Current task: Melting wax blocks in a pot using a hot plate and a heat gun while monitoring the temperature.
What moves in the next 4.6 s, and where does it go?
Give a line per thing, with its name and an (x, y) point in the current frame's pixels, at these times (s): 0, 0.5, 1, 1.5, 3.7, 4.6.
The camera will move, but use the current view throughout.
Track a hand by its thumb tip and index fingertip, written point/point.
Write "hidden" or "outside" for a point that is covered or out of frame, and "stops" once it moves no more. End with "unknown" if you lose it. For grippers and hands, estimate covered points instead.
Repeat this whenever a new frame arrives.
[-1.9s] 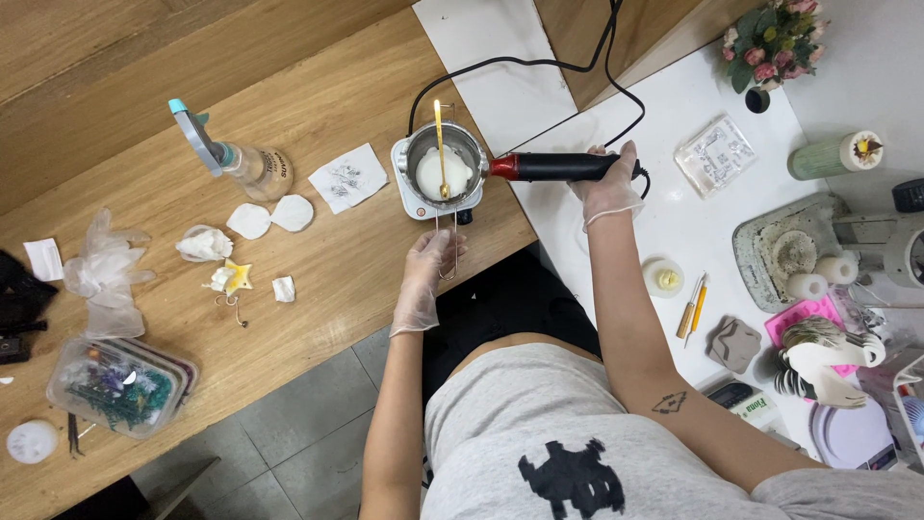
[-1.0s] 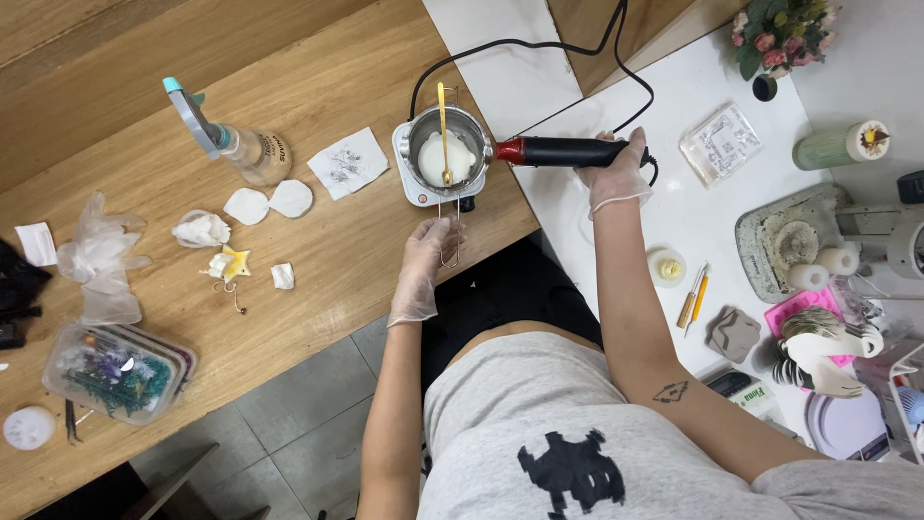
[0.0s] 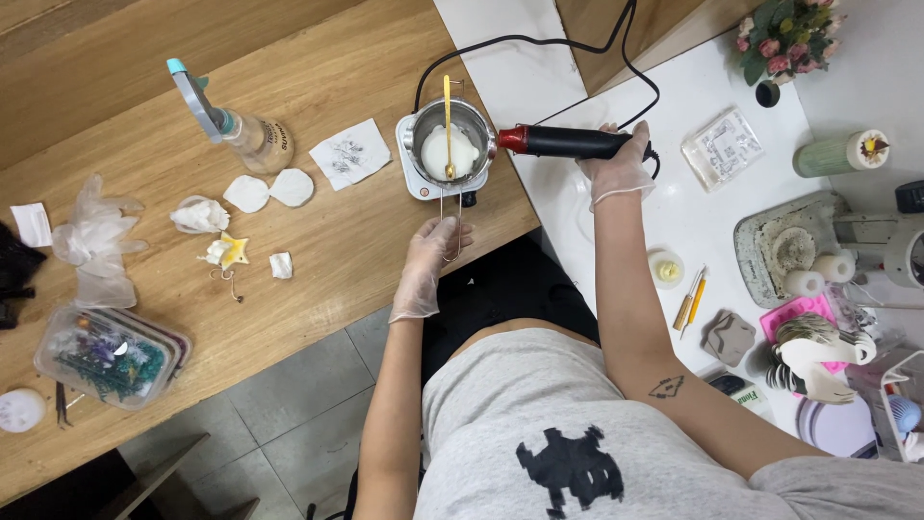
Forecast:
black and red heat gun: (570, 143) (567, 137) (569, 132) (571, 129) hidden (505, 46)
steel melting pot with wire handle: (450, 143) (448, 142) (449, 143) (452, 144) (434, 155) (441, 167)
left hand: (452, 218)/(460, 221) (451, 218)/(458, 224) (454, 218)/(459, 225) (455, 219)/(462, 224) (361, 197)/(362, 157) (366, 205)/(366, 166)
right hand: (648, 123)/(616, 129) (647, 121)/(613, 121) (652, 106)/(622, 111) (653, 99)/(626, 109) unknown

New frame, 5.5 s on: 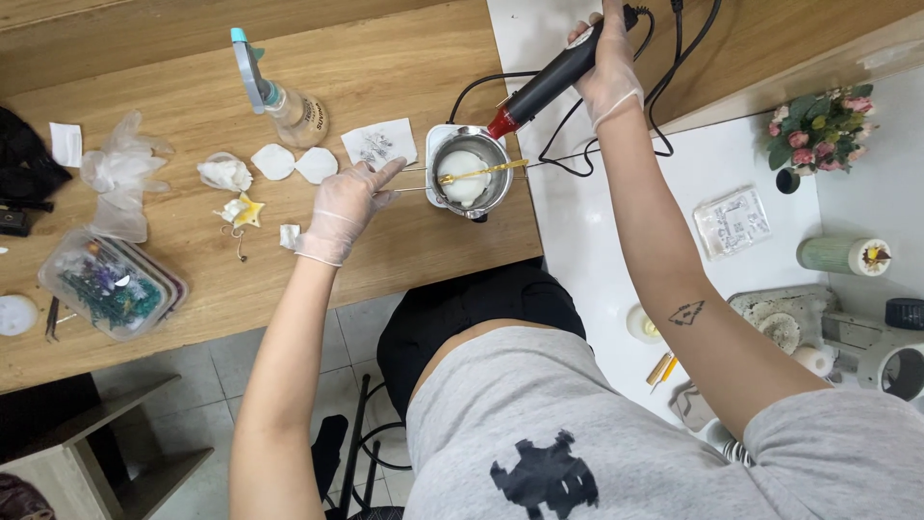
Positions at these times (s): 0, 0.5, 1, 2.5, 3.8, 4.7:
left hand: (393, 195)/(401, 159) (391, 196)/(400, 159) (389, 198)/(397, 161) (390, 200)/(395, 165) (391, 204)/(395, 166) (377, 130)/(396, 128)
right hand: outside/(595, 19) outside/(596, 23) outside/(597, 27) (622, 1)/(602, 31) (632, 10)/(604, 36) outside/(585, 18)

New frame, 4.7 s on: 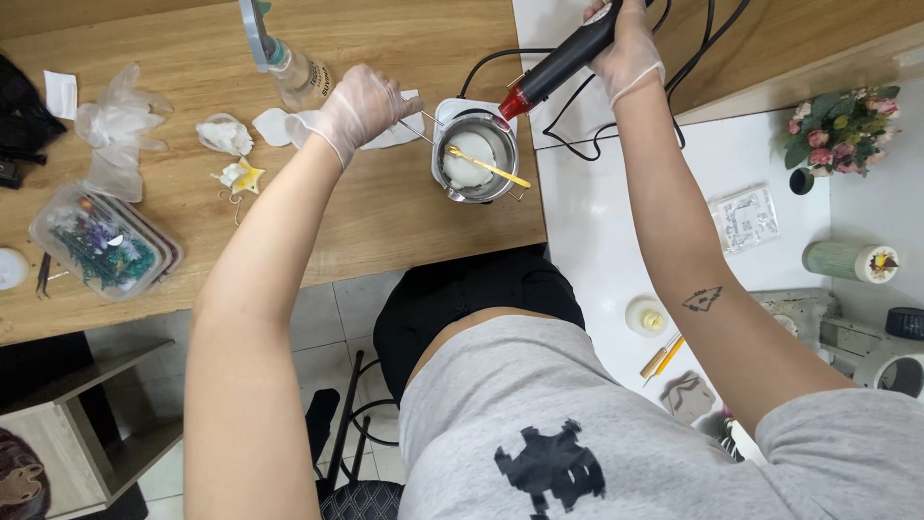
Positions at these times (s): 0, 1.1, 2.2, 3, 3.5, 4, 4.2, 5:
black and red heat gun: (564, 59) (561, 75) (575, 79) (589, 84) (595, 68) (590, 83) stops
steel melting pot with wire handle: (475, 156) (466, 161) (469, 152) (487, 141) (468, 132) stops
long gold spoon: (488, 168) (488, 168) (488, 168) (488, 168) (488, 168) (510, 97) (497, 103) (465, 116)
left hand: (390, 104)/(409, 103) (406, 79)/(423, 74) (393, 82)/(421, 67) (415, 189)/(398, 175) (411, 198)/(386, 180) (505, 94)/(496, 77) (513, 103)/(500, 92) (434, 84)/(419, 88)
right hand: outside outside/(601, 14) outside/(624, 26) (663, 13)/(640, 36) (687, 1)/(660, 32) (672, 6)/(647, 36) stops

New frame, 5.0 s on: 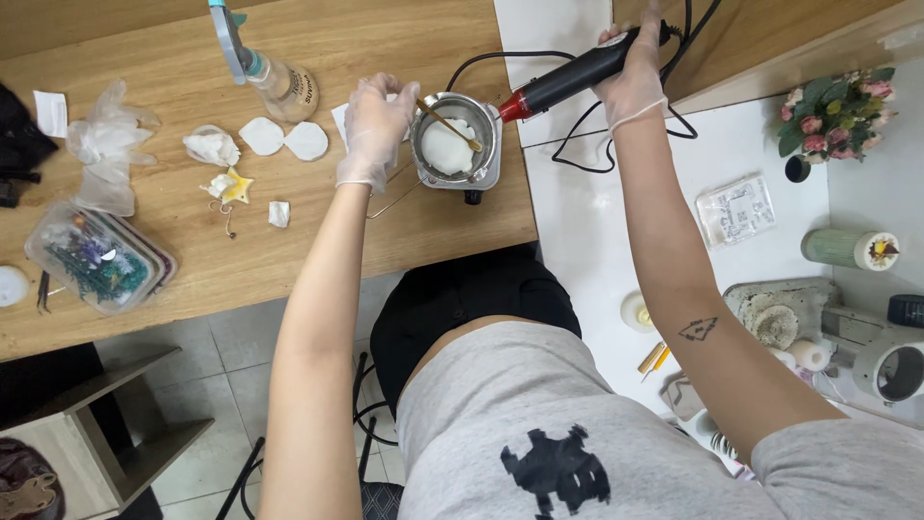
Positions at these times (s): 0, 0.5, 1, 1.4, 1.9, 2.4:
left hand: (415, 89)/(400, 93) (410, 198)/(384, 178) (403, 207)/(394, 184) (405, 208)/(396, 185) (405, 210)/(395, 186) (402, 213)/(396, 169)
right hand: outside/(632, 32) outside/(636, 33) outside/(639, 21) outside/(641, 19) stops

